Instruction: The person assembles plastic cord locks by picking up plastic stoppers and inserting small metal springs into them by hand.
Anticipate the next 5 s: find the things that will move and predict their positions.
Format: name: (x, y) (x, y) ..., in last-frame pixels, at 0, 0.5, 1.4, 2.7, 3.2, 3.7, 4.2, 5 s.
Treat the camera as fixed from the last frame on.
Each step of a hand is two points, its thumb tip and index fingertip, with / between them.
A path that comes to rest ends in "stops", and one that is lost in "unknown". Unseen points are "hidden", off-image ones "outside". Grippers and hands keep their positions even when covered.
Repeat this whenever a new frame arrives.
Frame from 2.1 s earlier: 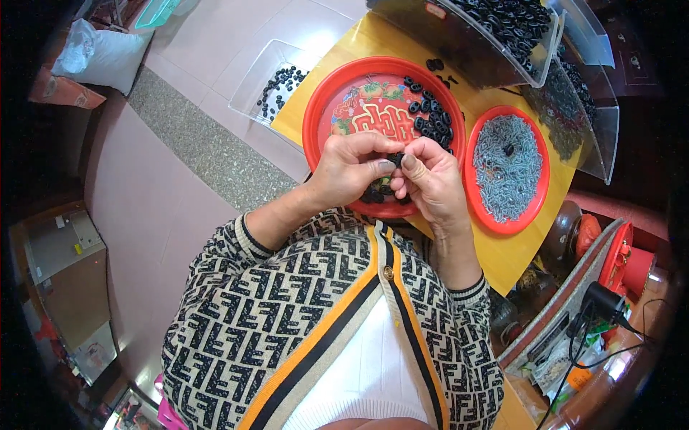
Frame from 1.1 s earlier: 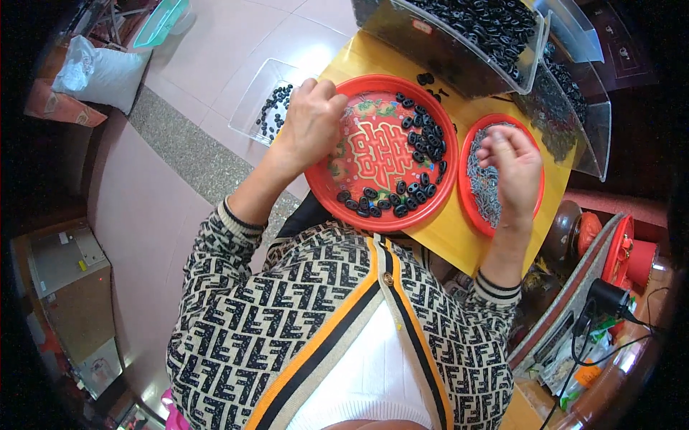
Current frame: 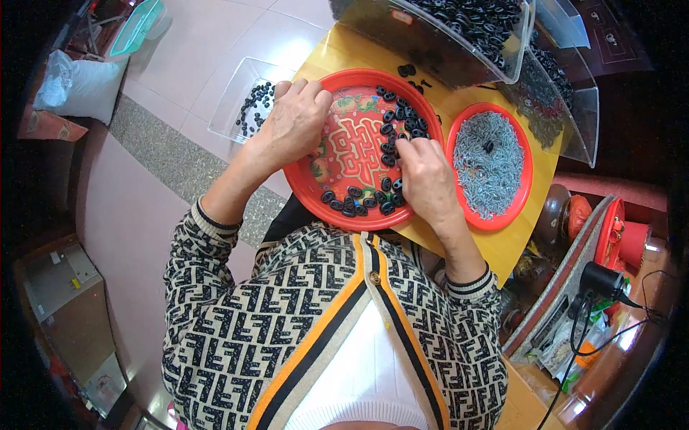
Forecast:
small black cord lock plunger: hidden hidden hidden (370, 170) (377, 174) (423, 170) (397, 167) (382, 157)
black oval cord lock housing: hidden hidden hidden (385, 130) (385, 130) (391, 131) (382, 143) (366, 164)
small metal spring: hidden hidden (344, 144) (363, 169) (374, 174) hidden hidden hidden
left hand: (319, 115)/(321, 108) (326, 133)/(331, 126) (335, 152)/(340, 141) (363, 171)/(368, 155) (372, 174)/(377, 164) (376, 154)/(385, 145) (365, 156)/(364, 152) (369, 166)/(376, 154)
right hand: (411, 158)/(406, 142) (400, 147)/(393, 140) (398, 147)/(394, 140) (372, 171)/(373, 173) (379, 176)/(380, 177) (425, 172)/(425, 171) (401, 168)/(399, 166) (389, 160)/(386, 157)

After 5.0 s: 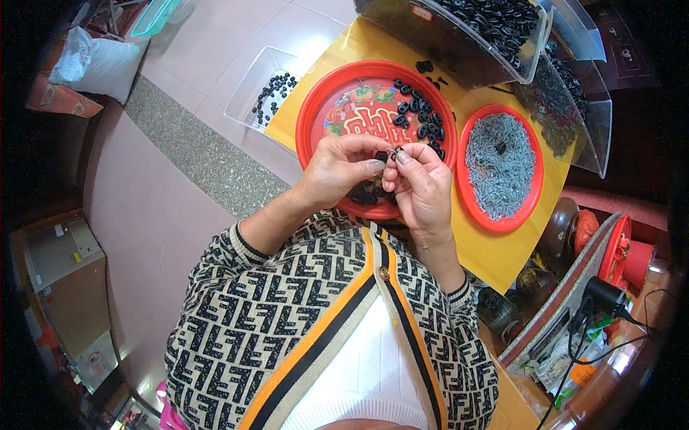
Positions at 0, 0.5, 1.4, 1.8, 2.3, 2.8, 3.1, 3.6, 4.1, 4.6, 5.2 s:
small black cord lock plunger: (397, 152) (399, 156) (397, 155) (392, 158) (393, 167) (401, 159) hidden hidden hidden hidden hidden
black oval cord lock housing: (381, 157) (378, 151) (382, 156) (381, 159) (387, 167) (398, 160) hidden hidden hidden hidden hidden
small black cord lock plunger: hidden hidden hidden hidden hidden hidden hidden hidden hidden (429, 152) (387, 152)
left hand: (383, 160)/(391, 149) (376, 158)/(385, 140) (378, 166)/(388, 148) (380, 167)/(389, 151) (385, 174)/(393, 160) (388, 170)/(397, 150) (341, 117)/(345, 102) (347, 106)/(348, 101) (352, 111)/(354, 105) (348, 114)/(354, 109) (368, 141)/(370, 138)
right hand: (404, 155)/(401, 152) (402, 157)/(402, 158) (397, 157)/(398, 160) (397, 158)/(397, 158) (398, 170)/(394, 161) (410, 158)/(409, 158) (580, 107)/(569, 97) (449, 158)/(446, 149) (436, 159)/(433, 154) (437, 150)/(436, 148) (391, 151)/(388, 144)

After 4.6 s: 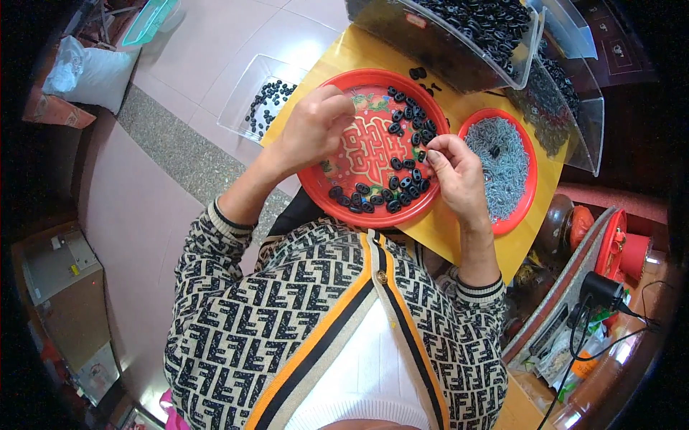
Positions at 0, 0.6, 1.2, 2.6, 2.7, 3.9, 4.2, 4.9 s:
small black cord lock plunger: (423, 156) (382, 157) (381, 159) (421, 165) (421, 165) (412, 162) (392, 159) (393, 158)
left hand: (343, 121)/(349, 116) (363, 147)/(366, 144) (373, 155)/(375, 155) (382, 129)/(380, 120) (381, 131)/(379, 122) (385, 159)/(392, 145) (374, 164)/(385, 150) (378, 173)/(383, 153)
right hand: (431, 154)/(430, 152) (386, 156)/(383, 150) (383, 163)/(383, 156) (426, 164)/(426, 158) (426, 164)/(426, 158) (417, 162)/(415, 157) (398, 163)/(397, 159) (393, 166)/(393, 163)

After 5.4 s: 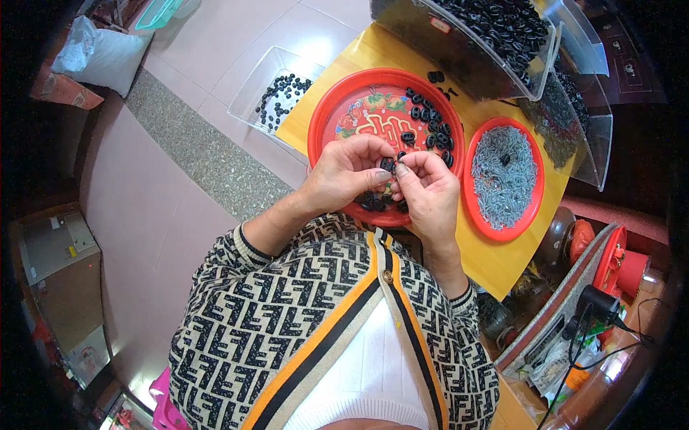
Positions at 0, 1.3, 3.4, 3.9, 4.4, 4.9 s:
small black cord lock plunger: (399, 158) (398, 173) hidden hidden hidden hidden
small black cord lock plunger: hidden hidden (399, 160) (399, 153) (399, 146) (399, 139)
left hand: (389, 174)/(395, 156) (395, 181)/(404, 166) (360, 131)/(363, 125) (371, 148)/(377, 136) (369, 138)/(374, 132) (366, 139)/(370, 131)
right hand: (399, 166)/(399, 163) (405, 173)/(402, 172) (406, 162)/(409, 163) (383, 152)/(382, 147) (381, 148)/(379, 153) (393, 141)/(393, 137)

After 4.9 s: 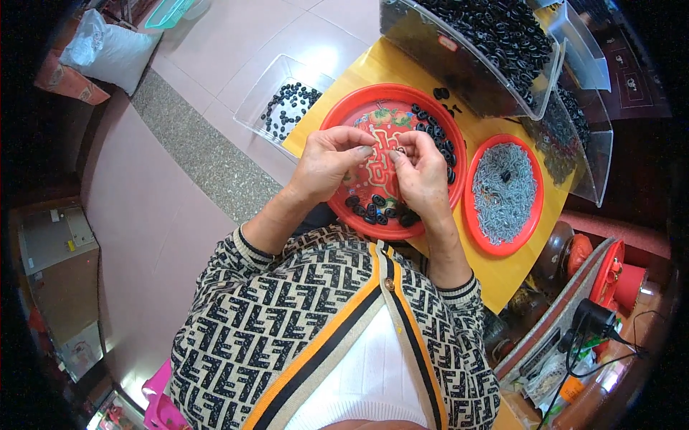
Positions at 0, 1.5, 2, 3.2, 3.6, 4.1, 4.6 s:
small black cord lock plunger: (399, 150) (396, 182) (399, 183) (434, 188) (428, 187) (420, 184) (415, 174)
small metal spring: (375, 146) (393, 179) (397, 182) hidden hidden hidden hidden
left hand: (368, 150)/(373, 141) (388, 177)/(394, 163) (393, 182)/(397, 173) (387, 144)/(391, 137) (386, 155)/(394, 148) (388, 160)/(395, 148) (390, 169)/(400, 156)
right hand: (394, 152)/(394, 148) (398, 184)/(405, 179) (400, 188)/(403, 186) (439, 188)/(437, 186) (434, 187)/(432, 183) (426, 185)/(424, 181) (417, 177)/(415, 169)

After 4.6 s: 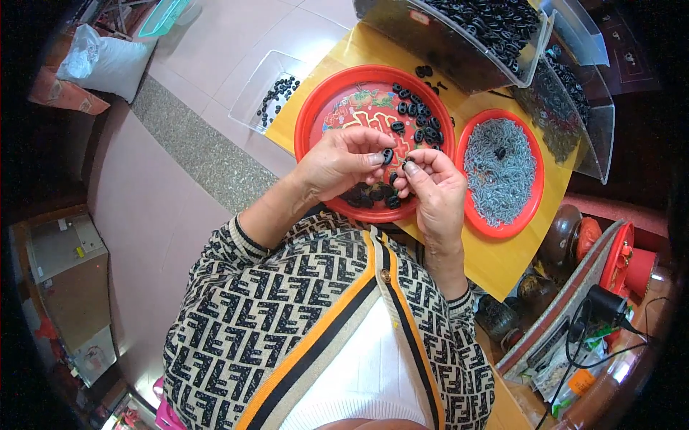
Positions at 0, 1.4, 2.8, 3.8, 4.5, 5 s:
small black cord lock plunger: (408, 161) (398, 164) (390, 163) hidden hidden hidden
left hand: (380, 157)/(391, 143) (387, 170)/(396, 156) (381, 169)/(391, 153) (346, 161)/(351, 146) (350, 149)/(352, 139) (359, 146)/(357, 138)
right hand: (409, 164)/(408, 156) (404, 166)/(400, 158) (397, 169)/(393, 157) (480, 145)/(480, 140) (439, 168)/(439, 163) (416, 163)/(415, 154)

